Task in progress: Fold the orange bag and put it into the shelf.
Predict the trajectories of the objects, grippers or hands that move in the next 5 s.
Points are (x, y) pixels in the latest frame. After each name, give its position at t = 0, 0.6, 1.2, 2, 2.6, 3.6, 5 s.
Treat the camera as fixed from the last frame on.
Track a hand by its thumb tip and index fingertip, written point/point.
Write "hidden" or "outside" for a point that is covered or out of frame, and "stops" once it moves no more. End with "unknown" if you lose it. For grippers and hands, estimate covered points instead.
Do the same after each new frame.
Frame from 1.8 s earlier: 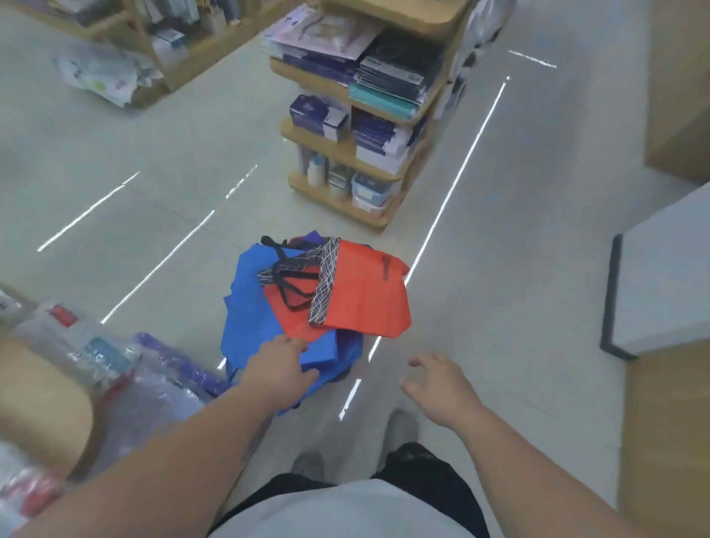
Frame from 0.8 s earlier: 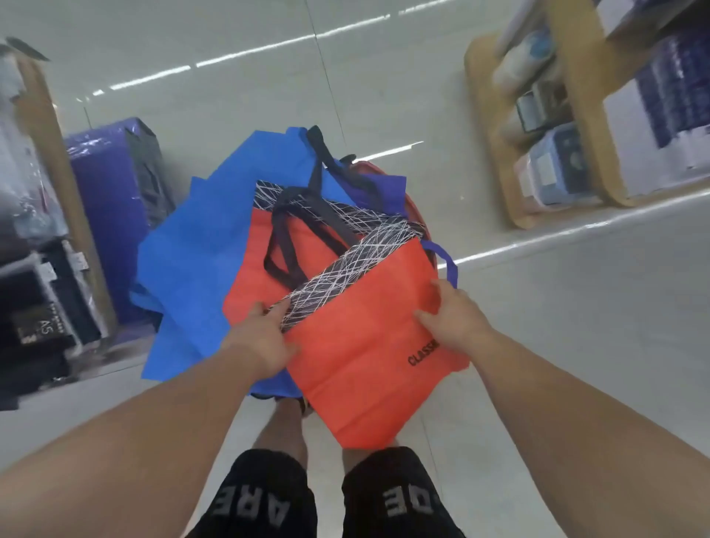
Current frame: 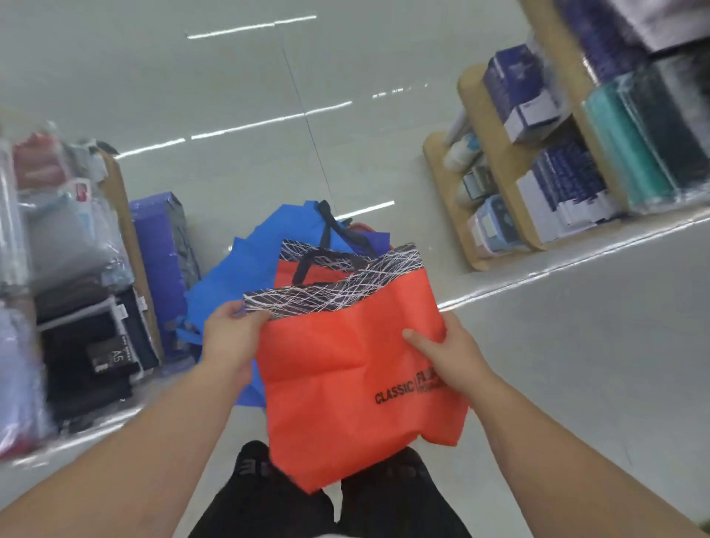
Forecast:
orange tote bag with black handles: (353, 366) (280, 381) outside hidden hidden hidden hidden
left hand: (269, 314)/(267, 307) outside outside unknown
right hand: (404, 330)/(422, 319) (491, 407)/(473, 369) outside unknown

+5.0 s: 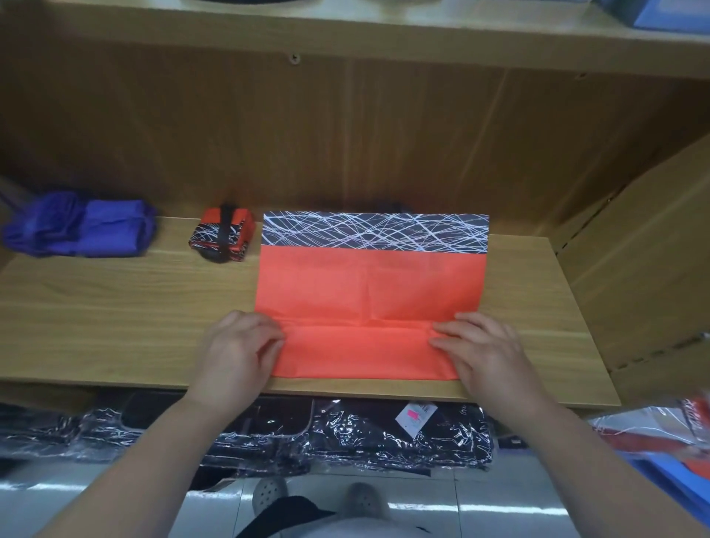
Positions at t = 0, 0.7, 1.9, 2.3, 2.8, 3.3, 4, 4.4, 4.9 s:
orange tote bag with black handles: (372, 300) (380, 330) (377, 332) (374, 327) (370, 331) (365, 333) (353, 334) (351, 331) (329, 316)
left hand: (282, 340)/(281, 341) (278, 346)/(268, 353) (286, 355)/(289, 333) (290, 331)/(275, 291) (295, 334)/(273, 301) (300, 338)/(259, 313) (291, 338)/(254, 312) (288, 324)/(264, 280) (244, 288)/(240, 280)
right hand: (441, 355)/(429, 338) (477, 358)/(483, 362) (481, 357)/(475, 346) (460, 314)/(475, 299) (384, 366)/(370, 334) (369, 378)/(364, 330) (356, 383)/(355, 331) (354, 385)/(354, 332) (325, 393)/(329, 337)

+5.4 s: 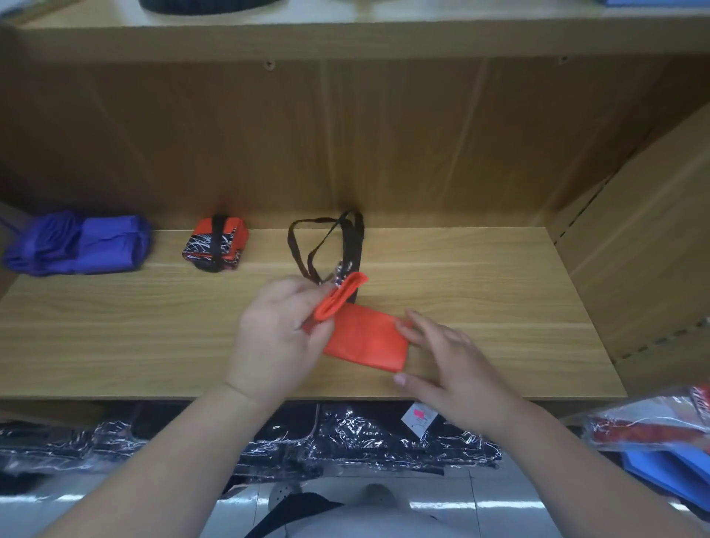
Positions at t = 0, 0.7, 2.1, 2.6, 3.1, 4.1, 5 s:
orange tote bag with black handles: (355, 327) (357, 323) (354, 344) (359, 347) (361, 345) (315, 290) (323, 289)
left hand: (322, 307)/(327, 289) (404, 380)/(386, 338) (338, 331)/(348, 319) (349, 325)/(341, 314) (351, 324)/(351, 312) (301, 267)/(305, 268) (313, 264)/(310, 261)
right hand: (395, 377)/(402, 309) (408, 371)/(402, 306) (364, 324)/(366, 322) (355, 352)/(365, 316) (358, 347)/(375, 329) (390, 439)/(432, 416) (416, 387)/(430, 400)

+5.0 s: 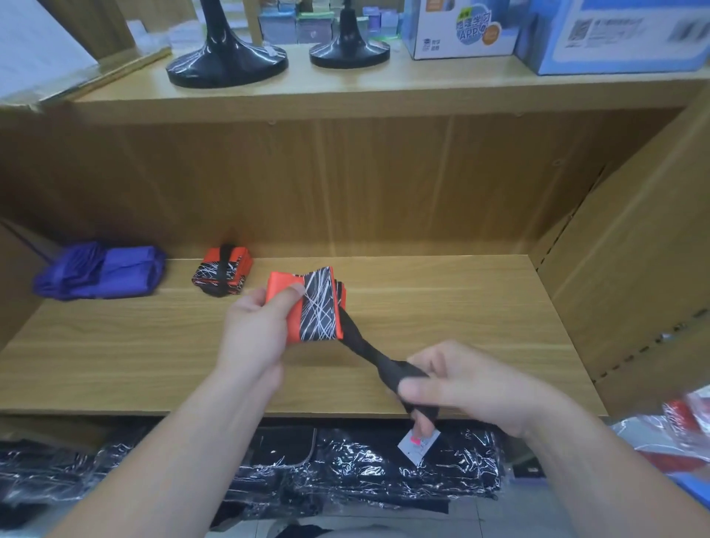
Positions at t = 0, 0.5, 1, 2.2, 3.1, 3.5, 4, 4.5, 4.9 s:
orange tote bag with black handles: (311, 307) (327, 330) (310, 301) (364, 351) (375, 404) (362, 343) (314, 300) (350, 325) (339, 328)
left hand: (304, 286)/(302, 284) (325, 310)/(319, 314) (306, 284)/(309, 280) (377, 328)/(375, 327) (397, 377)/(405, 362) (372, 327)/(363, 318) (303, 279)/(297, 278) (339, 296)/(340, 286) (334, 296)/(331, 285)
right hand: (387, 392)/(405, 409) (388, 419)/(394, 414) (398, 332)/(403, 342) (421, 323)/(385, 319) (383, 328)/(397, 328) (399, 291)/(408, 308) (389, 364)/(409, 375) (437, 283)/(409, 315) (420, 300)/(436, 286)

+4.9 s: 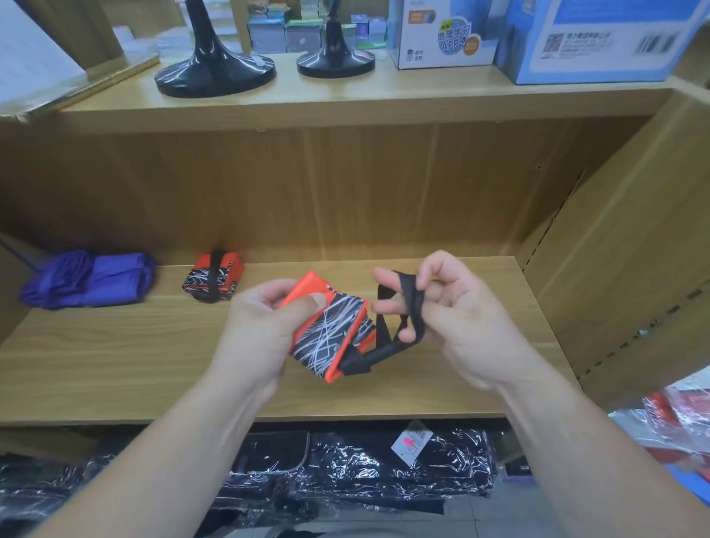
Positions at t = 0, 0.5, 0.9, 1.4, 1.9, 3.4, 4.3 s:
orange tote bag with black handles: (330, 331) (346, 327) (362, 342) (367, 348) (362, 343) (359, 356) (362, 368)
left hand: (324, 300)/(321, 288) (354, 305)/(346, 283) (365, 328)/(371, 307) (381, 334)/(382, 335) (346, 286)/(353, 305) (356, 326)/(357, 320) (368, 321)/(390, 296)
right hand: (409, 302)/(424, 288) (373, 320)/(410, 322) (361, 332)/(403, 307) (375, 329)/(390, 271) (357, 327)/(380, 268) (391, 327)/(371, 288) (376, 312)/(363, 310)

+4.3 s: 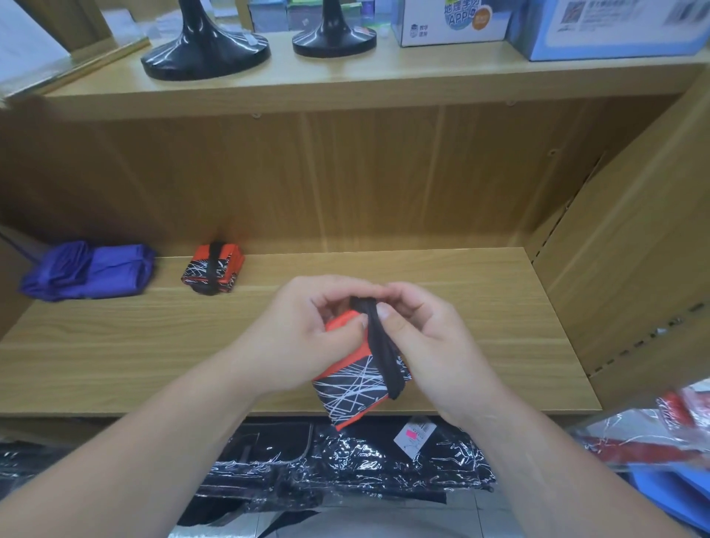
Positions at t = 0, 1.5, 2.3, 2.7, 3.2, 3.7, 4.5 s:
orange tote bag with black handles: (359, 368) (360, 341) (247, 326) (258, 277) (249, 262) (248, 263) hidden
left hand: (367, 318)/(389, 293) (356, 297)/(351, 274) (246, 317)/(249, 302) (182, 287)/(185, 262) (200, 277)/(210, 276) (201, 277)/(204, 259) outside
right hand: (375, 308)/(361, 306) (373, 304)/(364, 313) (270, 322)/(261, 316) (272, 277)/(280, 268) (247, 282)/(270, 257) (255, 286)/(290, 269) outside

